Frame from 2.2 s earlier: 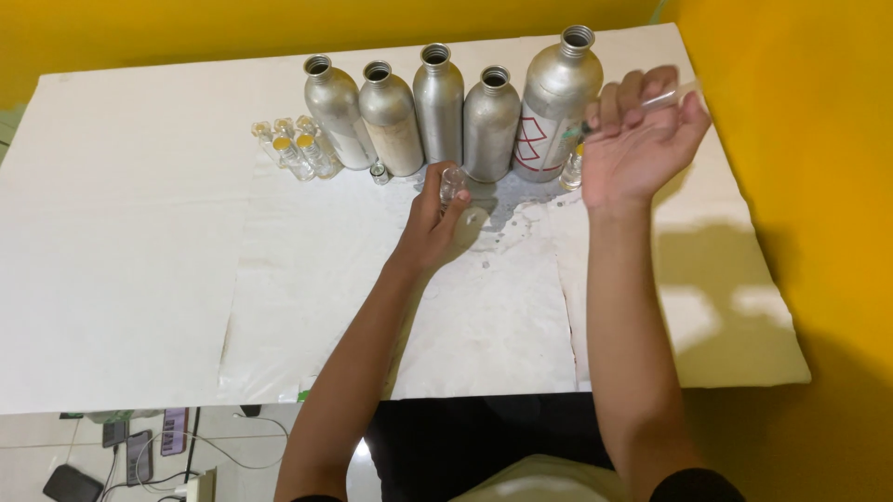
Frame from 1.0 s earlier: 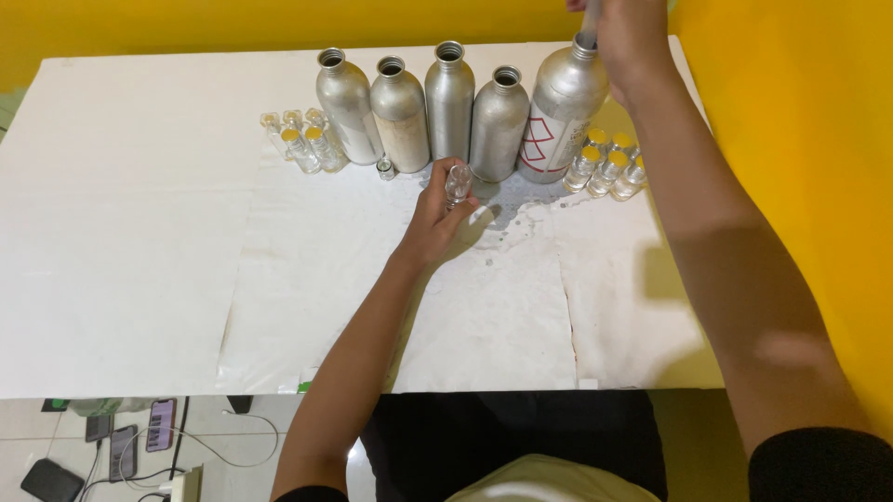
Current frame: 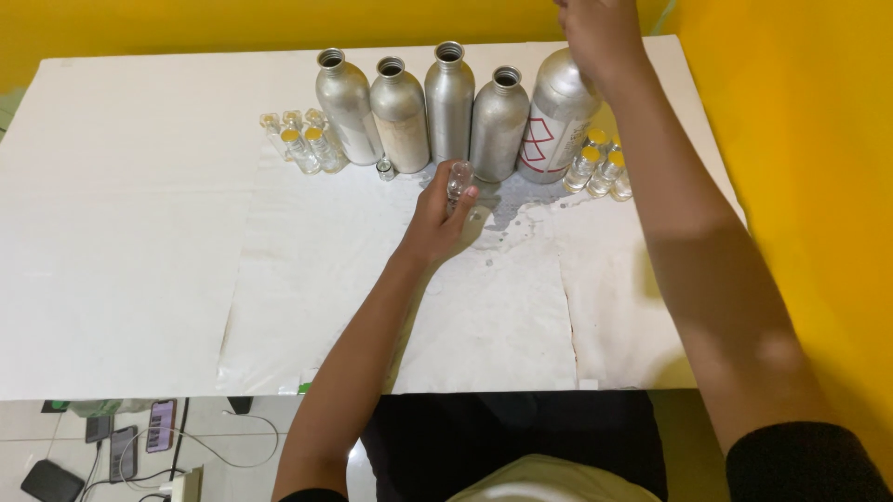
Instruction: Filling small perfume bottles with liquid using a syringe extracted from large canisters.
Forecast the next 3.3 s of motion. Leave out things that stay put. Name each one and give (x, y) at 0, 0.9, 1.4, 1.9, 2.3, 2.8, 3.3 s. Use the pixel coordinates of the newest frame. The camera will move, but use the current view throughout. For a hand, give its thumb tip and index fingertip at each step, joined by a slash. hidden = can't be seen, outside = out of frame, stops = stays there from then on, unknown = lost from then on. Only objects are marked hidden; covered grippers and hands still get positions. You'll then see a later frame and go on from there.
clear plastic syringe: hidden hidden hidden hidden (576, 134) (566, 153) (547, 166)
small clear glass perfume bottle: (458, 181) (459, 181) (465, 180) (463, 187) (461, 187) (465, 188) (470, 196)
left hand: (474, 191)/(472, 170) (473, 189)/(469, 165) (477, 191)/(475, 168) (481, 194)/(472, 169) (482, 194)/(474, 169) (486, 196)/(479, 170) (491, 205)/(482, 177)
right hand: outside/(564, 20) outside outside unknown

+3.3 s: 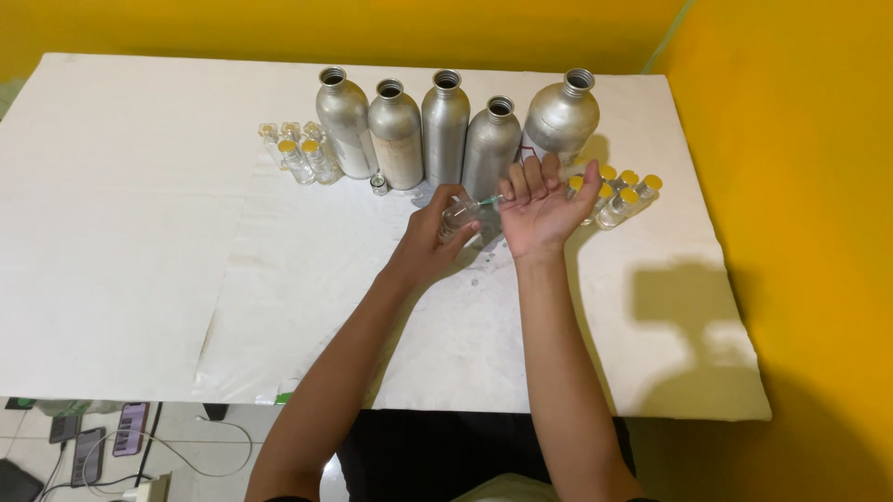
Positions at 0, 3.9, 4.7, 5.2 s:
clear plastic syringe: (533, 192) hidden (581, 80) (575, 64)
small clear glass perfume bottle: (456, 216) (441, 213) stops
left hand: (476, 226)/(469, 199) (450, 215)/(453, 200) stops
right hand: (604, 163)/(559, 189) (627, 82)/(611, 93) (592, 56)/(580, 57) (591, 22)/(574, 35)

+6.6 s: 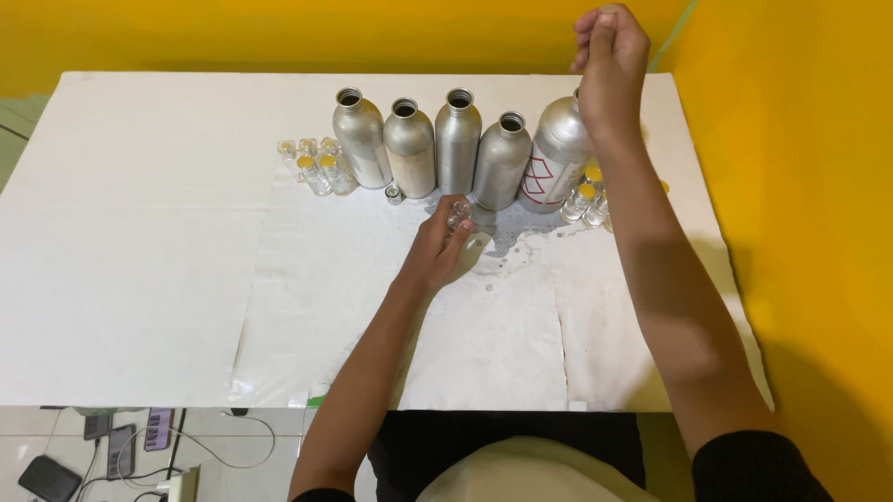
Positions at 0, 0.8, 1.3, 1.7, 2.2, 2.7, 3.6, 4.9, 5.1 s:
clear plastic syringe: hidden (592, 67) (594, 58) (591, 60) (594, 62) (590, 69) (680, 31) (553, 207) (550, 207)
left hand: (468, 223)/(469, 205) (466, 224)/(468, 207) (465, 226)/(466, 207) (464, 223)/(465, 206) (462, 220)/(464, 205) (461, 218)/(463, 202) (469, 224)/(471, 207) (482, 232)/(478, 218) (488, 241)/(476, 219)
right hand: (604, 17)/(576, 34) (602, 1)/(581, 29) outside/(587, 15) outside/(578, 17) (605, 11)/(578, 30) (602, 16)/(572, 31) (736, 2)/outside (616, 191)/(575, 217) (612, 190)/(574, 218)

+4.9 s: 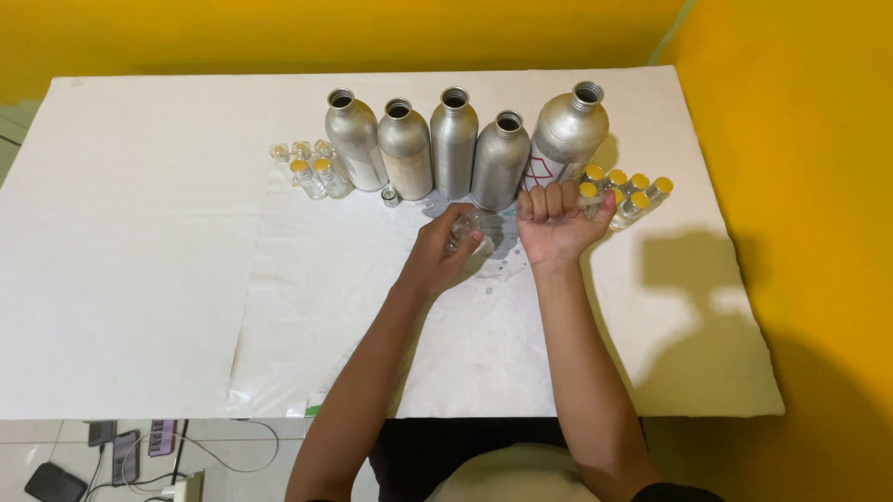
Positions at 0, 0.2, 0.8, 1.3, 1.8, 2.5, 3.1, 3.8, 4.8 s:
clear plastic syringe: (555, 205) (552, 206) (550, 207) (551, 207) (672, 143) (657, 40) (615, 49) (600, 63) (589, 65)
right hand: (621, 188)/(579, 215) (616, 187)/(578, 216) (610, 186)/(575, 215) (608, 186)/(576, 215) (743, 139)/(693, 145) (709, 15)/(655, 25) (636, 2)/(599, 9) (614, 8)/(590, 19) (584, 19)/(557, 32)

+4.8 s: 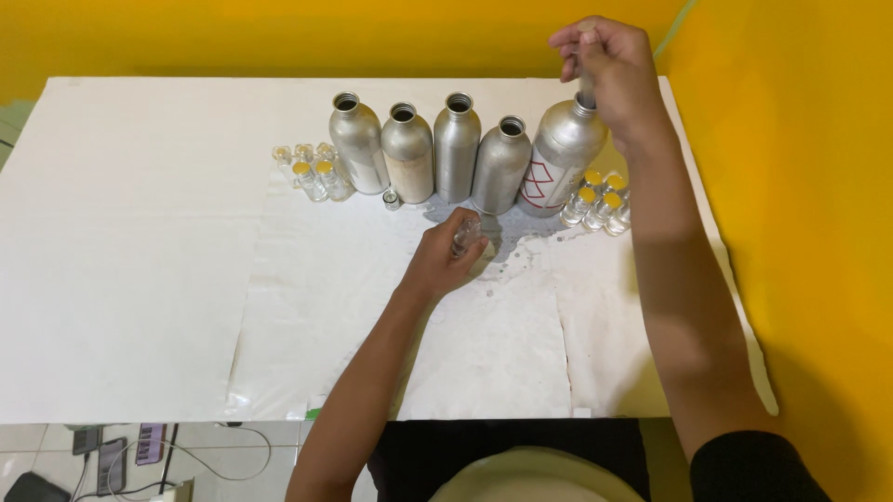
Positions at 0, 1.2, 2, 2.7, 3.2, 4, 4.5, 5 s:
clear plastic syringe: (586, 78) (583, 74) (656, 102) (564, 215) (559, 220) (557, 219) (557, 218) (579, 210)
right hand: (582, 34)/(556, 46) (586, 13)/(567, 34) (769, 79)/(677, 114) (626, 204)/(583, 225) (620, 205)/(577, 229) (612, 203)/(576, 226) (611, 203)/(578, 224) (645, 199)/(599, 218)

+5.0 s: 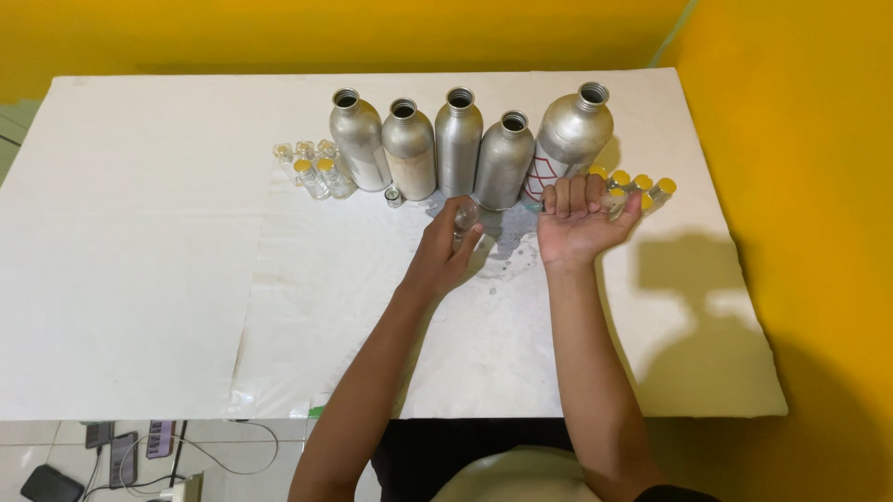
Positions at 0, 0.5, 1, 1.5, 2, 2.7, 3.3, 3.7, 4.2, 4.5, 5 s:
clear plastic syringe: (580, 204) (581, 206) (574, 208) (574, 205) (609, 187) (541, 79) (514, 102) (511, 107) hidden hidden hidden
left hand: (481, 227)/(477, 206) (480, 226)/(469, 205) (473, 226)/(458, 207) (474, 227)/(463, 210) (474, 228)/(463, 213) (473, 233)/(466, 212) stops
right hand: (648, 191)/(601, 211) (644, 191)/(598, 213) (636, 192)/(591, 215) (634, 191)/(589, 215) (680, 182)/(618, 193) (565, 42)/(536, 41) (520, 61)/(493, 63) (515, 56)/(491, 70) (505, 53)/(481, 73) stops

